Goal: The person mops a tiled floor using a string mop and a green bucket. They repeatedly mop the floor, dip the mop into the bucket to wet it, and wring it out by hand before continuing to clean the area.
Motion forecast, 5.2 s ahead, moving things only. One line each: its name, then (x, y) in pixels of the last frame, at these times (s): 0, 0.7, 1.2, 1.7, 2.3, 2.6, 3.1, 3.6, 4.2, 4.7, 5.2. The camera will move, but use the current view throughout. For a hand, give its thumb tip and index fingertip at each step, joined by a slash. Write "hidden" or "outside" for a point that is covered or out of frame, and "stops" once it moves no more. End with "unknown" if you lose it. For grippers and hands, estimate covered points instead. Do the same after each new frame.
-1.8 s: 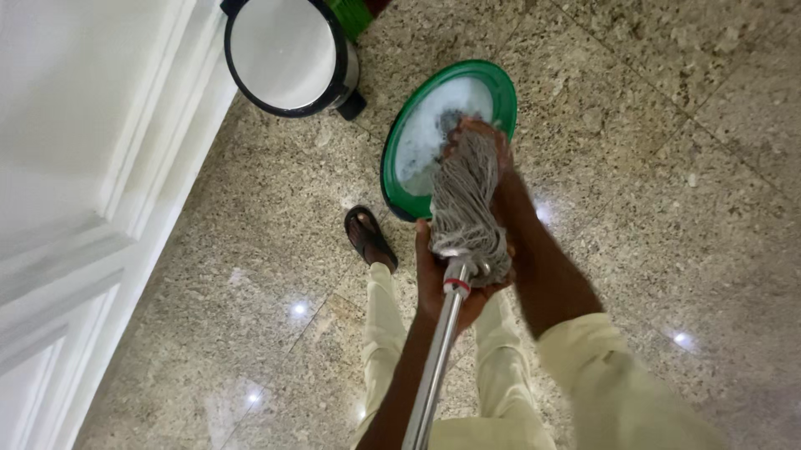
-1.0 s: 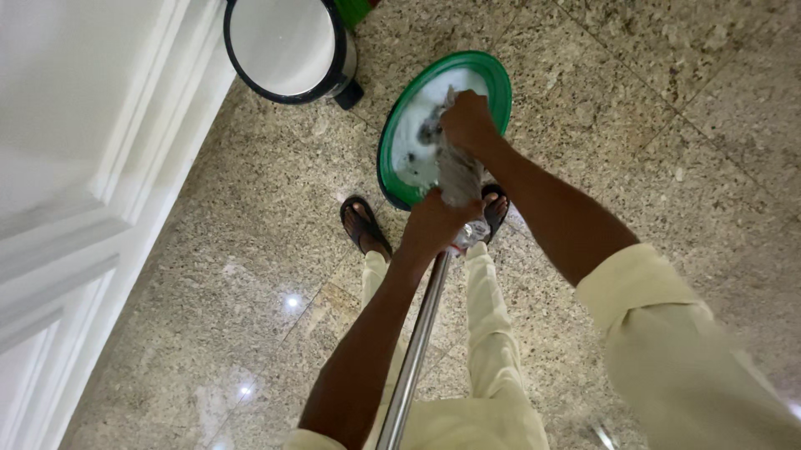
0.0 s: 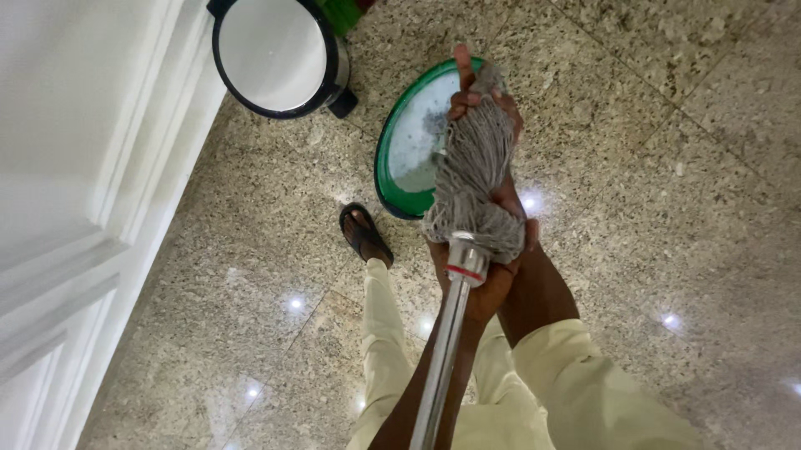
grey string mop with metal handle: (472, 215) (468, 200) (456, 186) (455, 185) (458, 220) (476, 229) (471, 212) (455, 250) (440, 244) (451, 201) (466, 227)
left hand: (481, 210)/(517, 205) (483, 229)/(478, 212) (481, 212)/(460, 205) (475, 213)/(444, 199) (438, 203)/(459, 207) (449, 226)/(470, 220) (491, 247)/(486, 234) (460, 222)/(461, 210) (456, 205)/(440, 194) (441, 226)/(438, 217) (451, 264)/(430, 220)
right hand: (509, 80)/(482, 76) (443, 106)/(450, 113) (429, 98)/(444, 115) (440, 96)/(454, 115) (499, 92)/(486, 115) (486, 114)/(461, 117) (448, 137)/(454, 95) (433, 135)/(470, 63) (425, 124)/(473, 71) (493, 123)/(511, 79) (451, 145)/(486, 99)

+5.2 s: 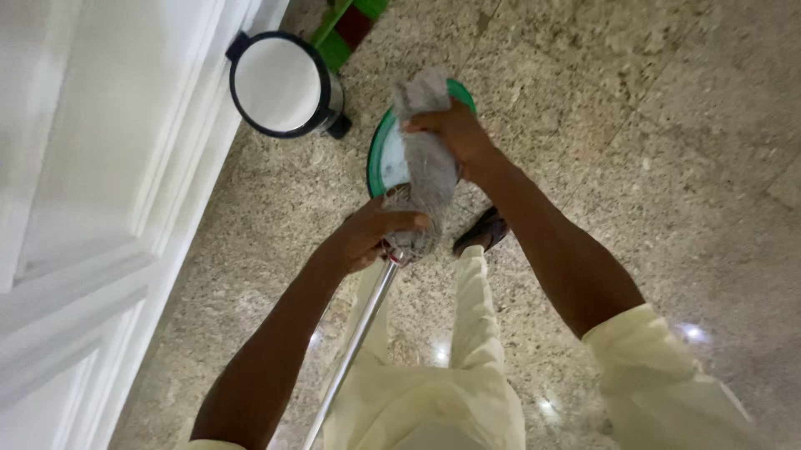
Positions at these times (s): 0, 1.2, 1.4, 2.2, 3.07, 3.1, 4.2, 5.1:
grey string mop with metal handle: (428, 190) (432, 166) (437, 146) outside outside outside hidden outside
left hand: (414, 215)/(402, 190) (418, 164)/(406, 162) (424, 117)/(414, 133) (614, 211)/(602, 157) outside outside unknown
right hand: (408, 123)/(438, 92) (438, 114)/(439, 123) (459, 163)/(444, 162) (752, 91)/(741, 93) outside outside outside outside

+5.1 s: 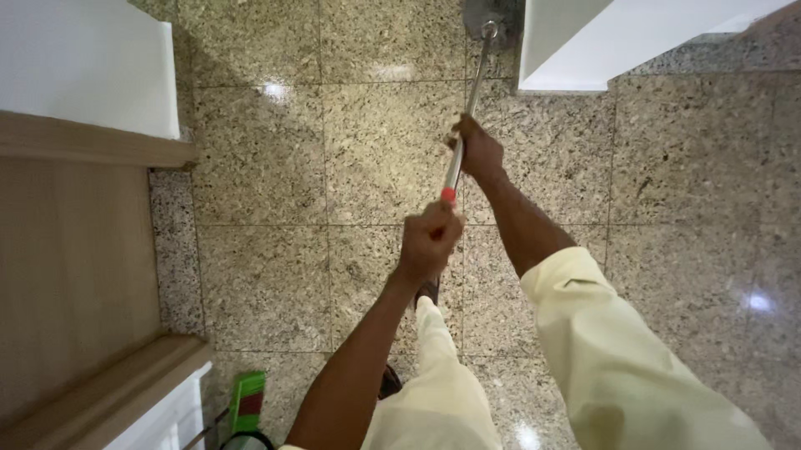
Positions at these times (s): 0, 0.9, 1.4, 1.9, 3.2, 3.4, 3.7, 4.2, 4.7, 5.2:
grey string mop with metal handle: (489, 27) (492, 216) (563, 135) (675, 130) (750, 136) (738, 209) (678, 290) (593, 141) (497, 277) (426, 37)
left hand: (459, 220)/(449, 238) (408, 223)/(394, 263) (477, 280)/(476, 282) (567, 213)/(558, 234) (735, 195)/(706, 233) (735, 176)/(701, 225) (695, 183)/(664, 228) (548, 196)/(544, 233) (447, 240)/(417, 279) (371, 37)/(375, 83)
right hand: (447, 138)/(456, 121) (449, 203)/(450, 208) (482, 183)/(489, 193) (555, 158)/(558, 169) (603, 154)/(601, 162) (593, 204)/(596, 207) (571, 242)/(573, 241) (503, 161)/(509, 162) (445, 237)/(453, 244) (421, 79)/(425, 87)

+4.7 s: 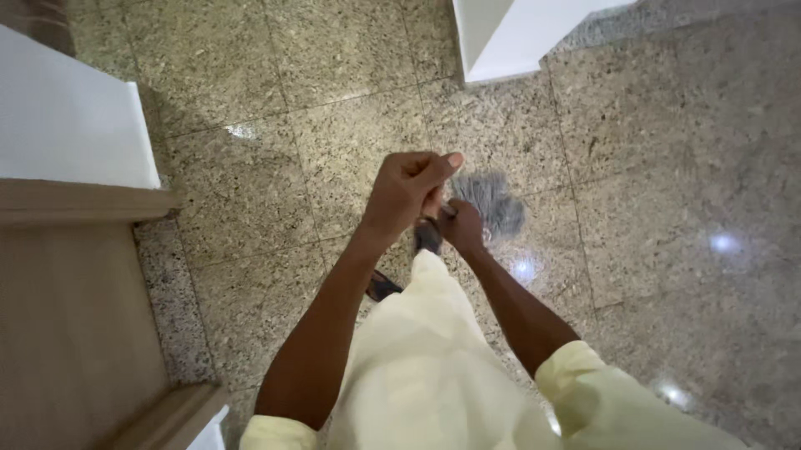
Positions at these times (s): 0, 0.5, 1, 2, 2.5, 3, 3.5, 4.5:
grey string mop with metal handle: (491, 210) (390, 33) outside (180, 23) (348, 40) (149, 76) (91, 77) (294, 9)
left hand: (449, 151)/(432, 191) (359, 21)/(367, 57) (233, 36)/(240, 71) (69, 76)/(94, 88) (197, 70)/(227, 90) (107, 157)/(141, 179) (176, 139)/(175, 159) (193, 49)/(223, 85)
right hand: (438, 206)/(446, 211) (388, 77)/(392, 85) (260, 62)/(264, 68) (229, 113)/(225, 111) (318, 104)/(318, 96) (184, 162)/(183, 161) (186, 160)/(190, 159) (292, 83)/(297, 81)

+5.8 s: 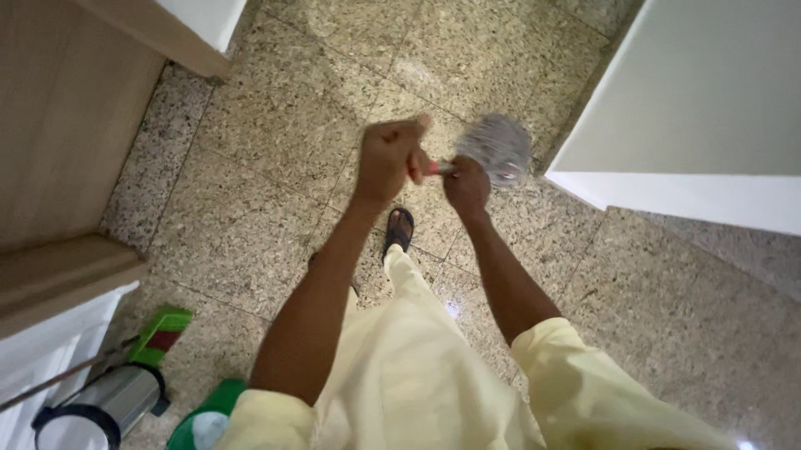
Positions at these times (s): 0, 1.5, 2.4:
grey string mop with metal handle: (497, 150) (55, 162) outside
left hand: (417, 118)/(418, 156) outside/(17, 255) outside
right hand: (440, 168)/(446, 165) (133, 163)/(135, 181) (40, 222)/(63, 223)

